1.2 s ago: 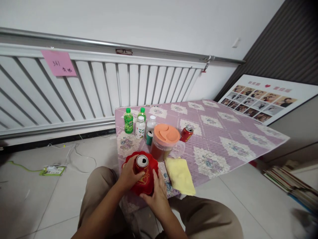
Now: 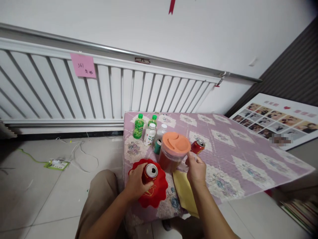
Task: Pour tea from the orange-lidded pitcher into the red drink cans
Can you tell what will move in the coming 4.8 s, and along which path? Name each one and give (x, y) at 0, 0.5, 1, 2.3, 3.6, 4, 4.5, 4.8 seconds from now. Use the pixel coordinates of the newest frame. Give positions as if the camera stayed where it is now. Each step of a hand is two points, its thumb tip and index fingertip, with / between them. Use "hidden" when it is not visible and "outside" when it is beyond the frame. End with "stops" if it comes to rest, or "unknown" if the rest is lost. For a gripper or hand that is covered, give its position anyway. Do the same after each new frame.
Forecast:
clear pitcher with orange lid: (173, 151) (185, 162) (203, 179) (190, 185) (186, 185) stops

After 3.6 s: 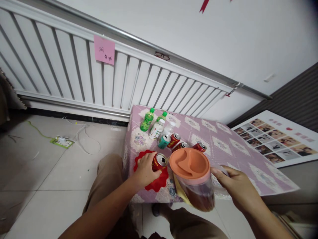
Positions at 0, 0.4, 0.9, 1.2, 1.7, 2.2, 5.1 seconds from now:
right hand: (206, 167)/(212, 177) (206, 166)/(215, 179) (206, 166)/(210, 175) (206, 166)/(210, 175) (204, 164)/(209, 175) (203, 164)/(210, 174) (205, 164)/(221, 176)

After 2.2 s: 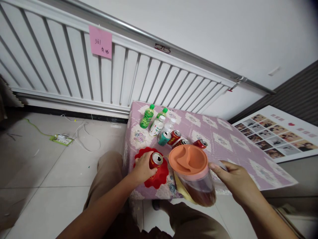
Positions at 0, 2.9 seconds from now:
right hand: (205, 162)/(212, 173) (207, 162)/(224, 174)

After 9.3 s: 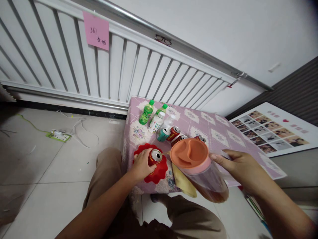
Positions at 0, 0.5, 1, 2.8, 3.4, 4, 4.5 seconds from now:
clear pitcher with orange lid: (197, 167) (197, 167) (196, 168) (198, 146) (189, 141) stops
yellow cloth: (183, 183) (183, 183) (183, 183) (183, 183) (183, 183) (183, 183) (183, 169)
right hand: (209, 153)/(221, 164) (207, 153)/(215, 165) (207, 154)/(219, 165) (217, 150)/(213, 161) (200, 146)/(197, 154) (204, 154)/(197, 152) (180, 173)/(185, 165)

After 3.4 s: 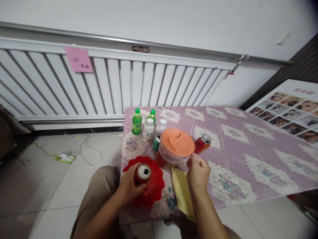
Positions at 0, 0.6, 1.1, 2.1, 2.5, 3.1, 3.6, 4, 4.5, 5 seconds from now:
yellow cloth: (181, 192) (181, 192) (182, 182) (141, 160) (148, 161) (151, 172) (149, 171) (151, 165) (159, 187) (192, 189)
red drink can: (143, 175) (143, 175) (142, 175) (139, 179) (140, 175) (138, 177) (137, 178) (139, 175) (141, 174) (142, 175)
right hand: (190, 153)/(191, 163) (198, 161)/(193, 160) (175, 189)/(183, 178) (148, 177)/(137, 167) (153, 169)/(145, 166) (156, 190)/(144, 180) (159, 187)/(148, 176) (158, 181)/(149, 166) (169, 206)/(157, 192) (200, 203)/(194, 189)

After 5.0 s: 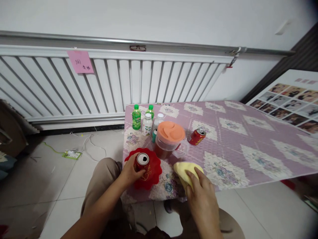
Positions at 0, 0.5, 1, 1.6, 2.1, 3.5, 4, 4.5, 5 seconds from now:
yellow cloth: (186, 173) (187, 169) (175, 182) (180, 185) (241, 184) (181, 180) (185, 180) (195, 187) (197, 188)
right hand: (192, 182)/(188, 172) (183, 178)/(183, 166) (179, 179)/(185, 170) (185, 187)/(183, 182) (263, 183)/(262, 172) (179, 183)/(184, 175) (170, 188)/(171, 176) (201, 197)/(202, 197) (204, 198)/(202, 197)

